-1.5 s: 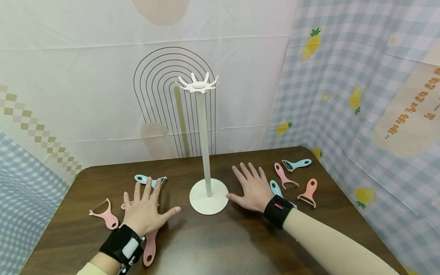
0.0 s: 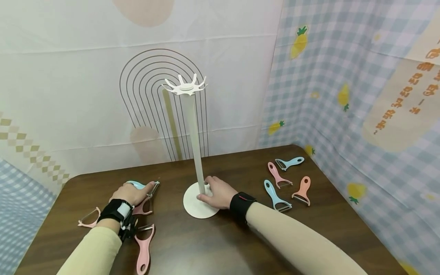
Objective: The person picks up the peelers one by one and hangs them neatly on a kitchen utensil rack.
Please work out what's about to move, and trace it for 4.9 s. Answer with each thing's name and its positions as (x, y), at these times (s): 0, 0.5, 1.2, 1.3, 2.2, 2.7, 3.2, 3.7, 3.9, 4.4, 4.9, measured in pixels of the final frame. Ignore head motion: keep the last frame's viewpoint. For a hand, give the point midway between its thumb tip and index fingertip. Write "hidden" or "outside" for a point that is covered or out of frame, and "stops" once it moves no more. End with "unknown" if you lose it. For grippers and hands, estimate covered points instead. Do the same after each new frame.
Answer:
light blue peeler: (143, 186) (144, 186) (143, 186) (144, 186) (144, 186) (150, 156) (163, 124) (164, 101) stops
left hand: (144, 189) (146, 190) (144, 192) (144, 191) (142, 196) (150, 164) (168, 130) (170, 108) (173, 106) stops

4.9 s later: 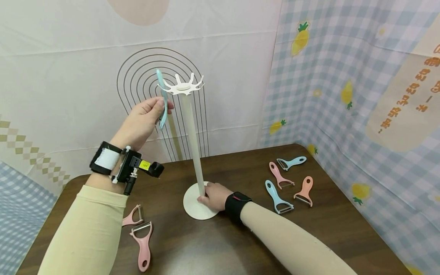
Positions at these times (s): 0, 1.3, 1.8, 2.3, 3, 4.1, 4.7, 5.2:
light blue peeler: (164, 98) (174, 106) stops
pink peeler: (130, 218) (130, 218) (130, 218) (128, 218) (130, 217) (133, 220) (133, 216) (131, 201)
left hand: (171, 103) (159, 144) (135, 204) (127, 221) (124, 225) (126, 223) (125, 219) (124, 203)

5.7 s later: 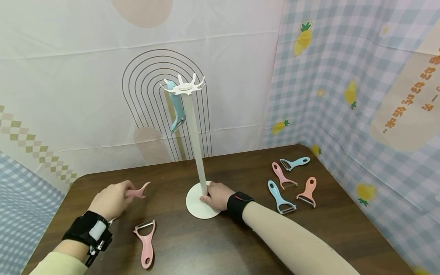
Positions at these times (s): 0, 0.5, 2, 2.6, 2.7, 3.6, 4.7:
pink peeler: (135, 192) (143, 162) (177, 77) (181, 82) (181, 82) (183, 99) (183, 99)
pink peeler: (146, 244) (146, 244) (146, 244) (146, 244) (146, 244) (146, 244) (148, 253)
left hand: (136, 194) (145, 165) (179, 89) (181, 94) (181, 96) (168, 152) (156, 237)

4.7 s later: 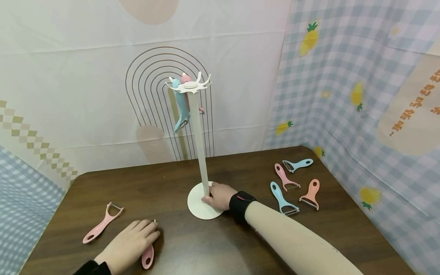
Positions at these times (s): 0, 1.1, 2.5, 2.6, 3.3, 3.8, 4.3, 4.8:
pink peeler: (148, 252) (157, 241) (157, 190) (157, 184) (155, 144) (154, 115) (160, 98) (165, 100)
left hand: (157, 236) (153, 238) (154, 195) (154, 188) (156, 150) (158, 125) (165, 107) (169, 111)

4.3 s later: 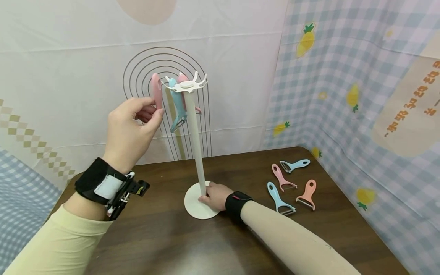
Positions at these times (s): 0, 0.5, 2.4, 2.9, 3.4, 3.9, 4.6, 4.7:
pink peeler: (157, 97) (162, 99) (172, 112) stops
pink peeler: hidden hidden (100, 222) (103, 220) (102, 219) (112, 216) (135, 188) (136, 185)
left hand: (161, 106) (165, 110) (95, 230) (94, 232) (94, 233) (100, 224) (122, 188) (125, 182)

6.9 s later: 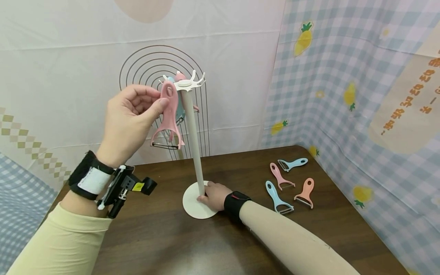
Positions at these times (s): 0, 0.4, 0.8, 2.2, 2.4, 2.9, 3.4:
pink peeler: (168, 117) (173, 115) (179, 114) stops
light blue peeler: (276, 198) (276, 198) (276, 198) (276, 198) (276, 198) (259, 189) (250, 190)
left hand: (166, 99) (165, 103) (155, 117) (209, 188) (211, 190) (210, 196) (209, 196)
right hand: (201, 195) (201, 195) (201, 195) (267, 198) (270, 202) (272, 205) (267, 197)

